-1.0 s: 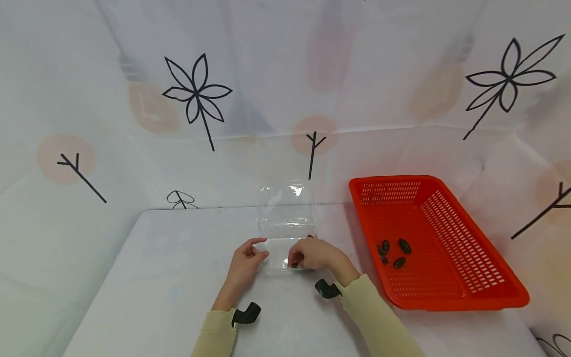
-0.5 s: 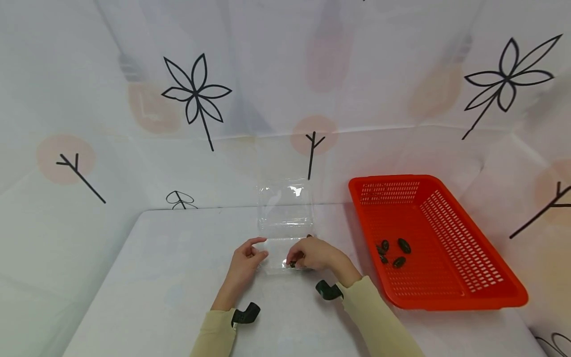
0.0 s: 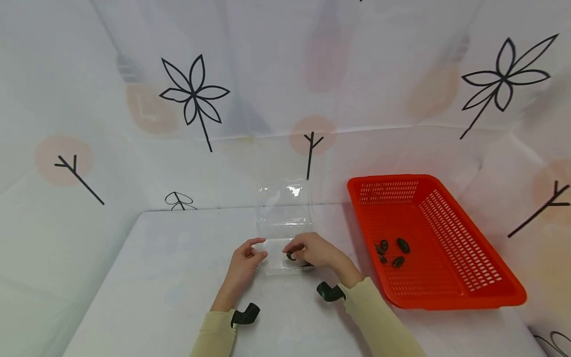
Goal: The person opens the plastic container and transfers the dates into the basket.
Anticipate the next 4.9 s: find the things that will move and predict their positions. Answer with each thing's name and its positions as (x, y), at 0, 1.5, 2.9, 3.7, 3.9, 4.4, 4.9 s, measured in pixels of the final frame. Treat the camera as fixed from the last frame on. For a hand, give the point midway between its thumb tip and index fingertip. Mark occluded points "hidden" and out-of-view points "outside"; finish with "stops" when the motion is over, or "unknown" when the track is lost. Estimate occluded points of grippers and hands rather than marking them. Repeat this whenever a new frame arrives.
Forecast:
dark brown date: (290, 256) (302, 236) (366, 231) (405, 240) (405, 240) (390, 254) (390, 254)
right hand: (297, 256) (309, 237) (375, 232) (413, 239) (413, 240) (413, 238) (410, 235)

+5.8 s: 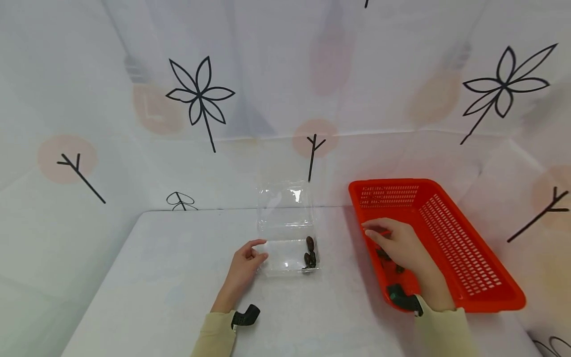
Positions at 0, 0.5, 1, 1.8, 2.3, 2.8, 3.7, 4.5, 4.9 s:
dark brown date: (307, 259) (307, 259) (307, 259) (307, 259) (307, 259) (307, 261) (298, 257) (302, 247) (313, 240)
right hand: (373, 231) (347, 235) (325, 242) (309, 247) (310, 257) (313, 262) (305, 260) (308, 251) (318, 244)

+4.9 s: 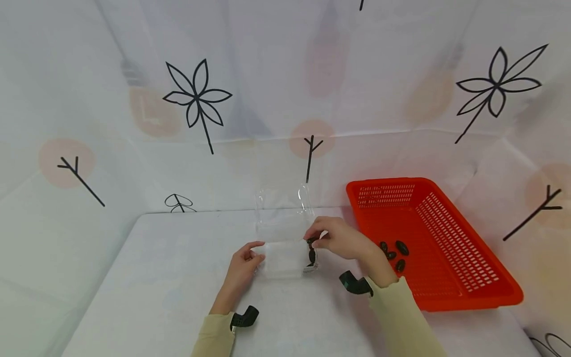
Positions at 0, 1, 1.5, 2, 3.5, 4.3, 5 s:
dark brown date: (311, 240) (393, 232) (399, 241) (388, 268) stops
right hand: (317, 244) (401, 234) (406, 242) (406, 238) (344, 235) (312, 247) (309, 250)

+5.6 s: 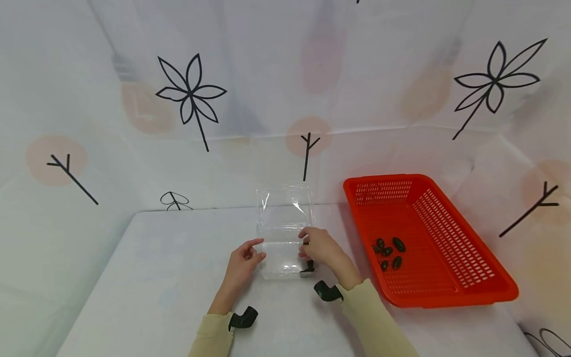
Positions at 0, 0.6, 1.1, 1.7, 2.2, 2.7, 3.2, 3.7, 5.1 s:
reddish-brown date: (306, 241) (300, 249) (294, 254) (293, 256) (288, 251) (287, 249) (288, 244) (293, 240) (369, 212)
right hand: (308, 245) (306, 246) (302, 254) (300, 257) (296, 252) (295, 249) (296, 246) (302, 243) (379, 214)

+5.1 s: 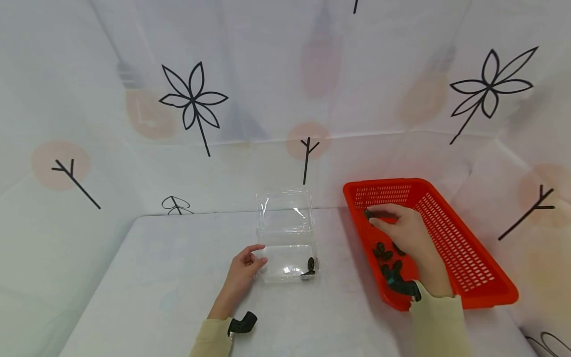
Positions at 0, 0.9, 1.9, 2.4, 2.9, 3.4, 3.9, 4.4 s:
reddish-brown date: (368, 215) (376, 250) stops
right hand: (379, 217) (386, 228) (343, 234) (313, 251) (307, 259) (314, 268) (314, 275) (314, 278)

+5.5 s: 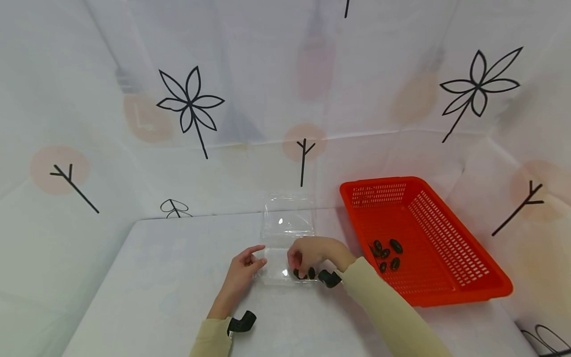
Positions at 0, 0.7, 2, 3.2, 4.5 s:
dark date with stem: (297, 274) (292, 264) (310, 243) (379, 232) (389, 258)
right hand: (305, 275) (300, 265) (317, 245) (387, 233) (403, 238)

